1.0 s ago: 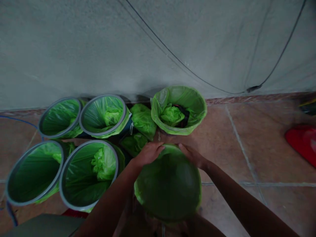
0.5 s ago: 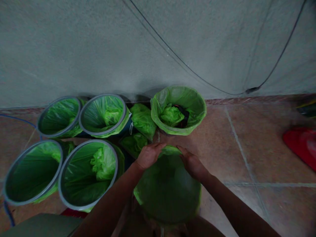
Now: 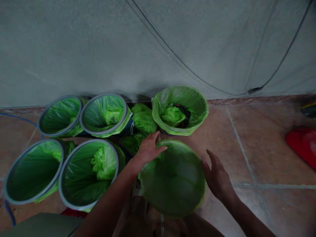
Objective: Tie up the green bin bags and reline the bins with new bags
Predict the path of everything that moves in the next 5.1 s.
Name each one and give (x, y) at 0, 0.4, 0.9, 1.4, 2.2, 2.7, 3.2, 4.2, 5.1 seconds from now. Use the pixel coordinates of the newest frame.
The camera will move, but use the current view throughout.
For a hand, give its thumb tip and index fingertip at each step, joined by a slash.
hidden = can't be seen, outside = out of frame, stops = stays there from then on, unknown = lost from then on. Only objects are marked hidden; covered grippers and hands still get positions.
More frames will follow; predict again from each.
left hand: (165, 147)/(159, 132) (167, 145)/(166, 145) (159, 150)/(162, 139) (163, 135)/(163, 137) (163, 154)/(163, 133) (169, 143)/(168, 142) (161, 150)/(165, 136) (165, 151)/(168, 141) (162, 151)/(166, 144)
right hand: (202, 161)/(205, 150) (179, 148)/(174, 143) (191, 158)/(189, 151) (189, 139)/(183, 140) (195, 166)/(196, 156) (180, 144)/(175, 140) (191, 156)/(189, 146) (184, 152)/(180, 146) (178, 153)/(173, 146)

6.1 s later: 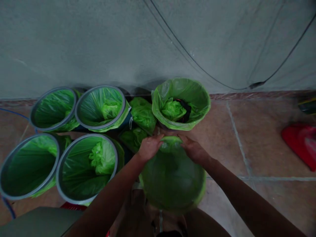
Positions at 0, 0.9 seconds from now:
left hand: (163, 143)/(164, 137) (144, 167)/(144, 168)
right hand: (179, 145)/(175, 136) (197, 171)/(193, 170)

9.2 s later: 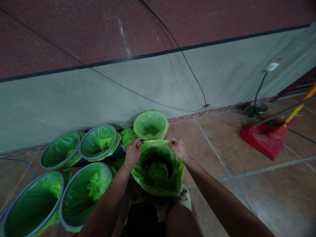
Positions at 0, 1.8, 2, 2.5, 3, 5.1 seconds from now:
green drawstring bag with rubbish: (158, 169) (158, 178) (157, 175) (157, 180) stops
left hand: (141, 145)/(143, 139) (141, 197)/(143, 202) (136, 201)/(138, 205) (125, 196)/(124, 188) (132, 180)/(135, 182) (116, 177)/(119, 174)

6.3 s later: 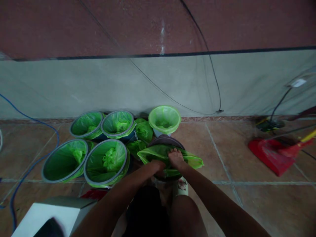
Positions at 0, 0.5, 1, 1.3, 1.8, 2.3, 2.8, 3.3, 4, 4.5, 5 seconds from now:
green drawstring bag with rubbish: (167, 161) (167, 160) (165, 162) (167, 164) (165, 169) (165, 167) (171, 164) (169, 163) (169, 164) (166, 164) (169, 166)
left hand: (163, 179)/(163, 175) (160, 169)/(163, 170) (161, 163)/(164, 162) (163, 156)/(164, 157) (159, 135)/(156, 135) (163, 132)/(163, 134) (170, 146)/(171, 150) (164, 141)/(164, 145) (169, 146)/(167, 155) (167, 149)/(169, 149) (167, 152)/(172, 150)
right hand: (170, 156)/(169, 156) (174, 152)/(170, 151) (169, 150)/(165, 146) (168, 149)/(166, 150) (178, 132)/(178, 134) (158, 146)/(160, 145) (172, 131)/(174, 133) (172, 131)/(174, 132) (169, 140)/(169, 141) (170, 153)/(173, 158) unknown

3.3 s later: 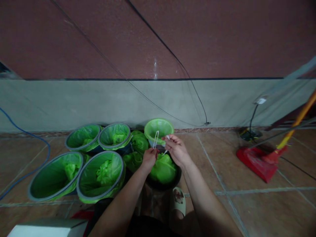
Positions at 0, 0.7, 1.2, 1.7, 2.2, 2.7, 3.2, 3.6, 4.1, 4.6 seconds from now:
left hand: (159, 150)/(159, 154) (164, 154)/(162, 163) (162, 157)/(164, 157) (162, 160)/(166, 158) (162, 154)/(164, 153) (162, 154)/(162, 158) (161, 154)/(161, 157) (162, 157)/(161, 161) (159, 148)/(158, 156) (164, 155)/(166, 158)
right hand: (165, 139)/(166, 140) (164, 149)/(164, 150) (165, 161)/(167, 165) unknown

